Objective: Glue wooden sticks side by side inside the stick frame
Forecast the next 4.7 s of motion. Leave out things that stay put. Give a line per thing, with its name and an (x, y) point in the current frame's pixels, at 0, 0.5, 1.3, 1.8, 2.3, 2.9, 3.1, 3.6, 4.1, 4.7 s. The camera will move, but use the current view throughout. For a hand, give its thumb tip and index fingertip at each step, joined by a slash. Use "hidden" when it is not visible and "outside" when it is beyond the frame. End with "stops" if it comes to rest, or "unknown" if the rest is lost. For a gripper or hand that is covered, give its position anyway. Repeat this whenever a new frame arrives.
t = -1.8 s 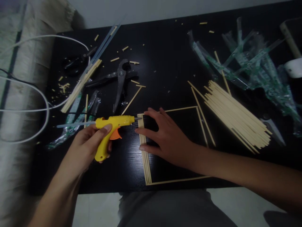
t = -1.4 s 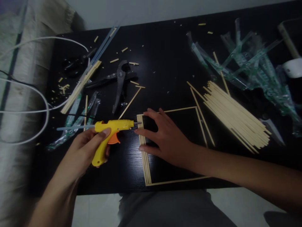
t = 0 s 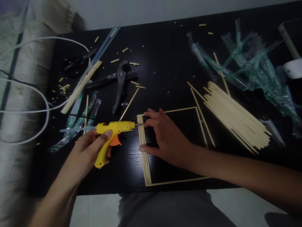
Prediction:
yellow hot glue gun: (112, 132) (112, 125) (108, 126) (108, 127) (108, 126) (111, 124) (112, 126) (112, 130) (112, 133) (114, 123)
left hand: (118, 131)/(111, 143) (116, 123)/(112, 136) (113, 124)/(107, 137) (111, 125)/(108, 137) (112, 126)/(108, 138) (114, 123)/(110, 138) (116, 125)/(111, 138) (116, 129)/(110, 144) (116, 135)/(109, 144) (119, 123)/(113, 139)

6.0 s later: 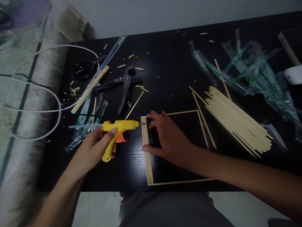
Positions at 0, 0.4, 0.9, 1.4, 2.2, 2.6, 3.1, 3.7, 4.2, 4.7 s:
yellow hot glue gun: (118, 130) (118, 130) (118, 131) (118, 126) (118, 125) (119, 124) (118, 123) (118, 131) (118, 124) (112, 130)
left hand: (121, 129)/(115, 141) (120, 128)/(115, 140) (122, 130)/(114, 141) (121, 124)/(117, 135) (121, 124)/(115, 136) (120, 122)/(117, 134) (120, 122)/(116, 136) (122, 131)/(114, 144) (119, 123)/(115, 136) (114, 128)/(107, 141)

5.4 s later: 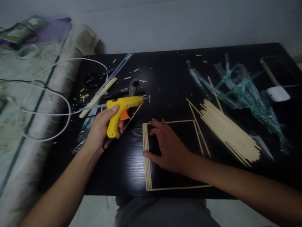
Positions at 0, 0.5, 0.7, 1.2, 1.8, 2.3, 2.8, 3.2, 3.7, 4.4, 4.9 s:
yellow hot glue gun: (122, 108) (123, 110) (127, 112) (129, 113) (133, 116) (137, 120) (108, 102) (110, 103) stops
thin wooden stick: (200, 130) (200, 130) (200, 130) (200, 130) (200, 130) (200, 130) (200, 130) (200, 130) (200, 130) (205, 129) (167, 154)
left hand: (120, 103)/(122, 122) (124, 108)/(125, 124) (127, 110)/(128, 123) (130, 112)/(130, 120) (132, 120)/(134, 126) (132, 123)/(135, 127) (118, 109)/(117, 109) (120, 112)/(118, 111) (121, 113)/(118, 114) (123, 113)/(119, 114) (123, 113)/(116, 116)
right hand: (144, 152)/(147, 136) (144, 151)/(145, 130) (149, 147)/(146, 131) (153, 149)/(145, 132) (154, 131)/(154, 126) (156, 124)/(156, 123) (179, 108)/(181, 108) (212, 107)/(207, 109) (218, 108)/(211, 108) (208, 133)/(207, 126) (173, 140)/(161, 144)

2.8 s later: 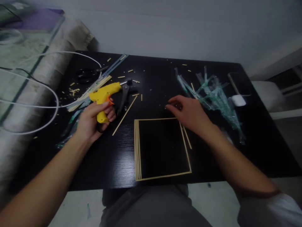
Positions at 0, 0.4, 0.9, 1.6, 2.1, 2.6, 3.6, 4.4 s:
yellow hot glue gun: (104, 96) (105, 98) (106, 98) (107, 99) (106, 99) (107, 99) (109, 99) (109, 99)
thin wooden stick: (186, 132) (186, 132) (186, 132) (188, 125) (156, 144) (143, 150) (139, 148) (140, 148)
left hand: (113, 103)/(112, 103) (115, 106)/(113, 106) (116, 107)/(113, 108) (117, 108)/(113, 109) (118, 107)/(111, 110) (118, 107)/(111, 111) (118, 108)/(112, 112) (120, 108)/(116, 109)
right hand: (168, 107)/(169, 107) (193, 107)/(190, 109) (198, 108)/(193, 108) (190, 129)/(190, 124) (162, 133)/(151, 137) (147, 143)/(140, 145) (141, 149)/(140, 143) (138, 174)/(135, 139)

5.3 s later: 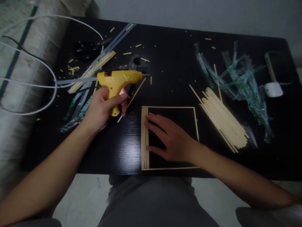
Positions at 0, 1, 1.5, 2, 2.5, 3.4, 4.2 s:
yellow hot glue gun: (118, 83) (117, 96) (120, 100) (117, 101) (120, 100) (120, 101) (120, 104)
left hand: (131, 95)/(124, 100) (121, 104)/(121, 107) (123, 106)/(120, 111) (118, 108)/(120, 109) (122, 107)/(120, 111) (123, 109)/(121, 108) (122, 112)/(123, 114)

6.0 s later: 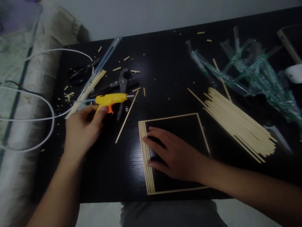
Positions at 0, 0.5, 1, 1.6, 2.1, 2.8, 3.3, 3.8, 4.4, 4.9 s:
left hand: (106, 108)/(105, 111) (135, 140)/(139, 134) (141, 148)/(139, 131) (142, 150)/(141, 127) (142, 150)/(141, 127) (142, 148)/(139, 131) stops
right hand: (147, 163)/(143, 140) (152, 147)/(146, 133) (149, 153)/(145, 133) (148, 156)/(142, 133) (147, 157)/(143, 134) (147, 160)/(141, 143) (145, 162)/(141, 143) stops

